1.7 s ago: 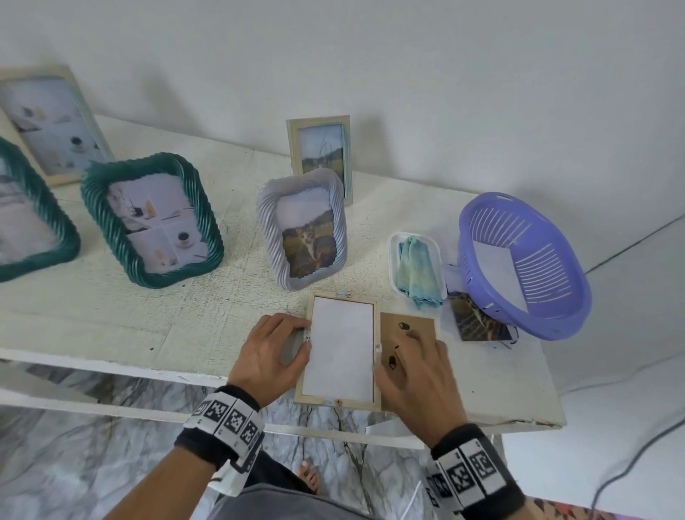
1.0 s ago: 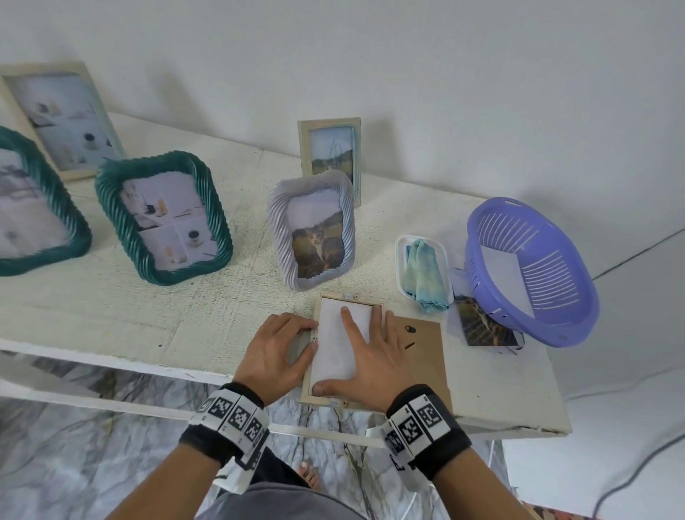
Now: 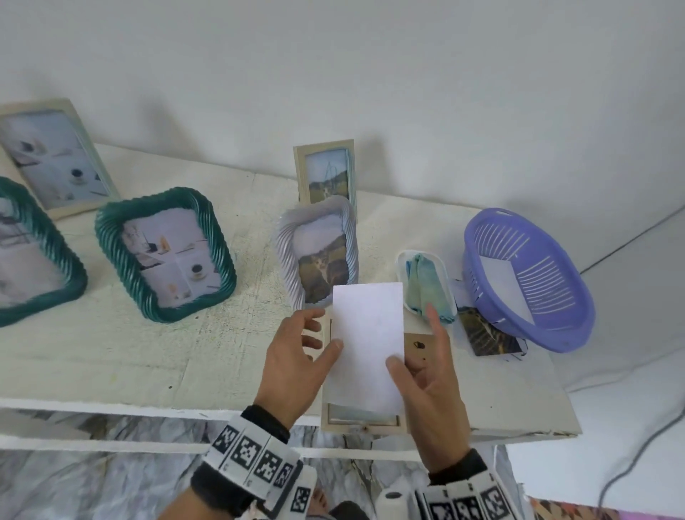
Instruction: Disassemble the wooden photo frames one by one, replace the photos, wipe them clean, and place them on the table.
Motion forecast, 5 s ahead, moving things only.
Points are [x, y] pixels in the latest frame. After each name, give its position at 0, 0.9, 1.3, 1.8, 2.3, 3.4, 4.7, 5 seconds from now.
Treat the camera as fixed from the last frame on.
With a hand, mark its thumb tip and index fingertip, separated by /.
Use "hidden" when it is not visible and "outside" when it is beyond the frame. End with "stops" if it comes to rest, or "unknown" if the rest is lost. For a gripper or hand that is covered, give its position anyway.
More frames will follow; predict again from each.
coffee cup collage photo: [366, 348] [457, 324] [487, 324] [485, 336] stops
desk and decor collage photo: [504, 288] [521, 288] [551, 285] [544, 293] [519, 294] [552, 263] [367, 371] [364, 372]
purple plastic basket: [529, 280] [544, 276] [579, 276] [564, 284] [545, 289] [538, 288] stops
left hand: [337, 339]/[329, 318] [451, 321]/[451, 319] [480, 315]/[468, 305] [474, 305]/[475, 303] [496, 299]/[486, 285] [513, 272]/[507, 258] [322, 377]/[322, 347] [321, 378]/[321, 348]
right hand: [391, 359]/[422, 306] [534, 344]/[538, 333] [579, 327]/[564, 317] [549, 350]/[543, 339] [519, 260]/[513, 248] [566, 218]/[562, 206] [380, 361]/[392, 352] [377, 365]/[387, 351]

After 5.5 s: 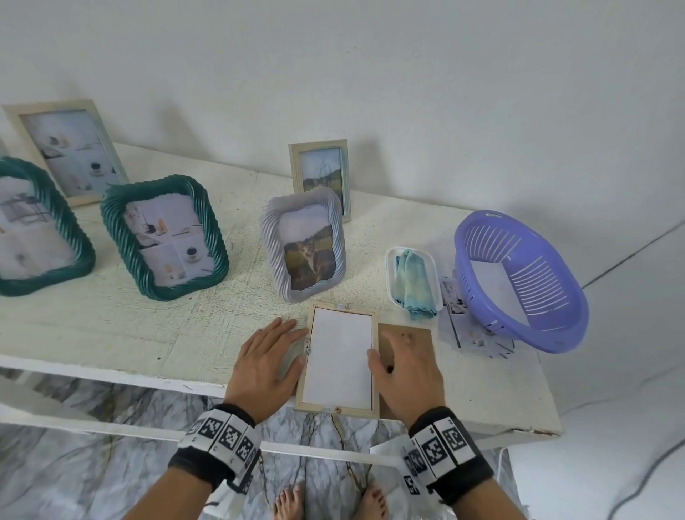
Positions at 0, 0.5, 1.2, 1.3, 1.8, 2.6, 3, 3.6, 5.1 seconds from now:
brown backing board with stand: [409, 365] [413, 373] [337, 357] stops
left hand: [299, 358]/[304, 331] [300, 359]/[304, 333] [301, 358]/[304, 332] [301, 358]/[305, 332] [301, 357]/[304, 332] [301, 357]/[312, 342] [300, 358]/[314, 347] [302, 357]/[312, 338] [299, 354]/[311, 335]
right hand: [371, 349]/[382, 339] [409, 375]/[428, 361] [330, 356]/[346, 332] [332, 357]/[345, 333] [376, 363]/[372, 354] [367, 359]/[377, 356] [366, 358]/[374, 352] [357, 323]/[334, 298] [327, 394]/[337, 343]

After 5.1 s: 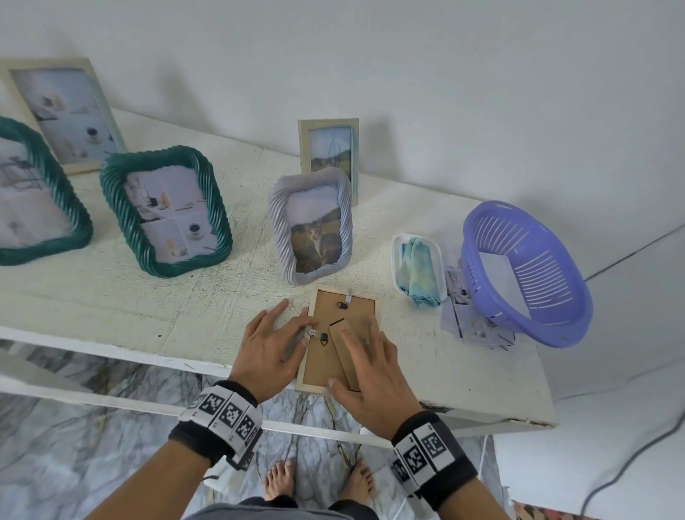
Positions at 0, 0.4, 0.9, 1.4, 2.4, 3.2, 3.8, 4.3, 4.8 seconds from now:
light wooden photo frame: [337, 342] [338, 343] [385, 334] [394, 337] [347, 313] [348, 316] [330, 317] [337, 314] [339, 305]
desk and decor collage photo: hidden hidden hidden [393, 336] [347, 311] [345, 316] [331, 316] [337, 314] [338, 306]
teal cleaning cloth: [417, 271] [417, 271] [417, 271] [417, 271] [417, 257] [356, 292] [339, 338] [350, 319] [332, 295]
left hand: [303, 338]/[315, 319] [304, 337]/[317, 316] [342, 294]/[361, 288] [354, 302]/[353, 279] [309, 279]/[310, 249] [316, 273]/[313, 242] [298, 280]/[297, 250] [305, 277]/[303, 247] [302, 266]/[298, 234]
right hand: [331, 378]/[341, 328] [336, 369]/[345, 323] [408, 312]/[401, 295] [429, 329]/[420, 314] [419, 252]/[412, 245] [358, 315]/[355, 294] [349, 350]/[343, 335] [358, 332]/[353, 315] [346, 309]/[339, 294]

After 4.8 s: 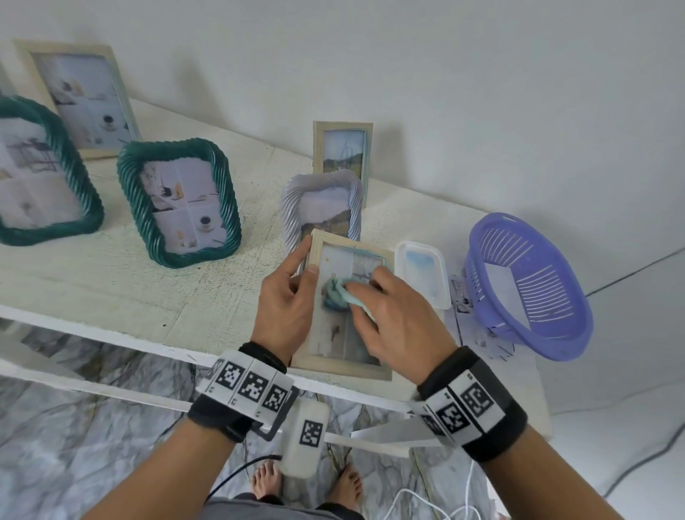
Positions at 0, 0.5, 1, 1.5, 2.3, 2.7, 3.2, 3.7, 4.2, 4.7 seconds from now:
light wooden photo frame: [346, 306] [345, 313] [350, 323] [351, 335] [360, 309] [365, 293] [382, 269] [411, 255] [436, 245] [387, 184]
desk and decor collage photo: [346, 307] [345, 313] [349, 323] [350, 335] [361, 308] [365, 293] [381, 268] [411, 253] [397, 223] [379, 185]
teal cleaning cloth: [340, 295] [337, 312] [361, 290] [355, 301] [373, 346] [426, 260] [416, 260] [418, 265] stops
left hand: [312, 265]/[310, 233] [312, 273]/[312, 244] [316, 281]/[316, 249] [319, 290]/[318, 261] [329, 270]/[329, 243] [326, 262]/[325, 236] [342, 240]/[340, 212] [367, 223]/[366, 210] [447, 216]/[433, 242] [408, 154]/[375, 167]
right hand: [353, 309]/[346, 294] [345, 331]/[334, 314] [360, 308]/[355, 294] [355, 317]/[349, 302] [381, 350]/[368, 347] [424, 256]/[427, 245] [398, 284]/[415, 255] [445, 252]/[416, 248] [419, 267]/[430, 234] [409, 198]/[390, 203]

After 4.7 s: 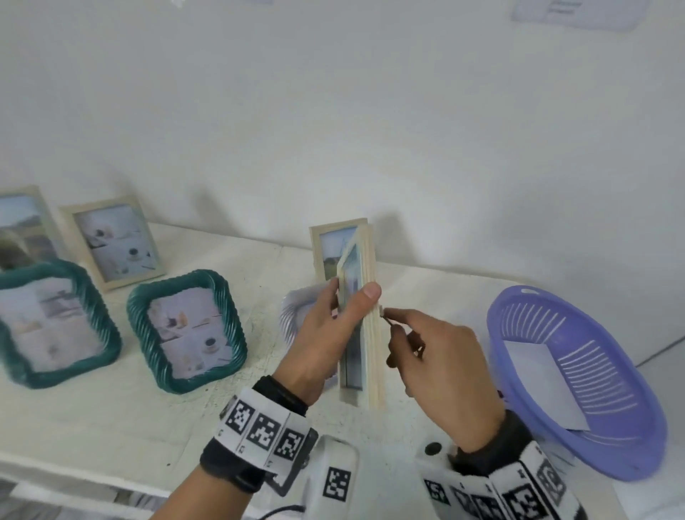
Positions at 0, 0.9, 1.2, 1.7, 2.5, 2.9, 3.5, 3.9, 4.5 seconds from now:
light wooden photo frame: [361, 316] [202, 177] [221, 220] [228, 251] [235, 258] stops
desk and decor collage photo: [352, 318] [202, 177] [221, 220] [228, 251] [235, 258] stops
light wooden frame with landscape photo: [334, 252] [334, 252] [334, 252] [334, 252] [334, 252] [334, 252] [337, 260] [366, 190] [442, 348]
left hand: [378, 284]/[360, 279] [170, 134]/[207, 170] [202, 184]/[220, 210] [217, 219]/[227, 242] [215, 204]/[217, 235] [268, 182]/[269, 187] [310, 230]/[307, 235] [347, 137]/[348, 146] [464, 352]/[424, 284]
right hand: [392, 318]/[375, 322] [244, 153]/[240, 151] [245, 197]/[255, 204] [247, 227]/[261, 240] [253, 214]/[270, 210] [334, 176]/[336, 181] [366, 231]/[361, 226] [411, 176]/[409, 155] [487, 339]/[462, 331]

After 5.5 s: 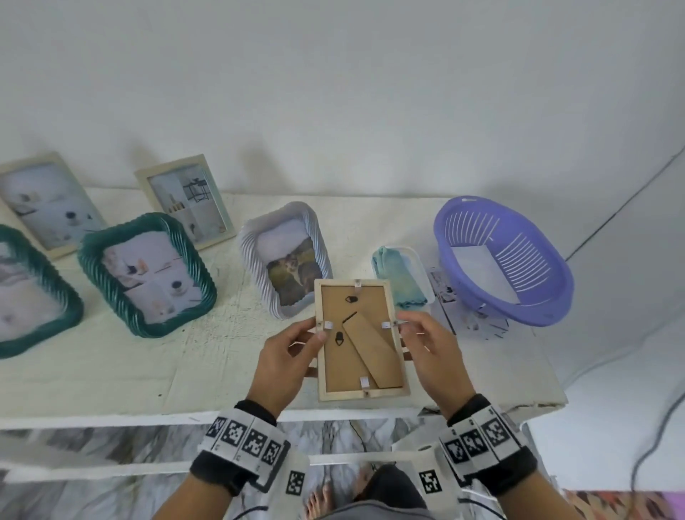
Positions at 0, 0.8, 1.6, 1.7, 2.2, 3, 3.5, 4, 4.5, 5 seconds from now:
light wooden frame with landscape photo: [361, 339] [353, 363] stops
brown backing board with stand: [361, 338] [355, 361] [355, 361] [355, 361] [355, 361] [355, 361] [355, 361] [355, 361] [355, 361] [348, 364]
left hand: [323, 333]/[324, 322] [328, 349]/[323, 336] [327, 339]/[317, 350] [325, 339]/[317, 347] [323, 345]/[319, 335] [323, 346]/[319, 335] [322, 345]/[319, 336] [322, 344]/[319, 336] [320, 346]/[315, 336] [312, 355]/[309, 341]
right hand: [404, 330]/[392, 321] [379, 351]/[381, 349] [385, 358]/[374, 328] [385, 358]/[374, 326] [354, 317]/[368, 309] [363, 319]/[362, 299] [344, 421]/[367, 420] [359, 417]/[362, 403] [347, 403]/[366, 391] [343, 373]/[363, 356]

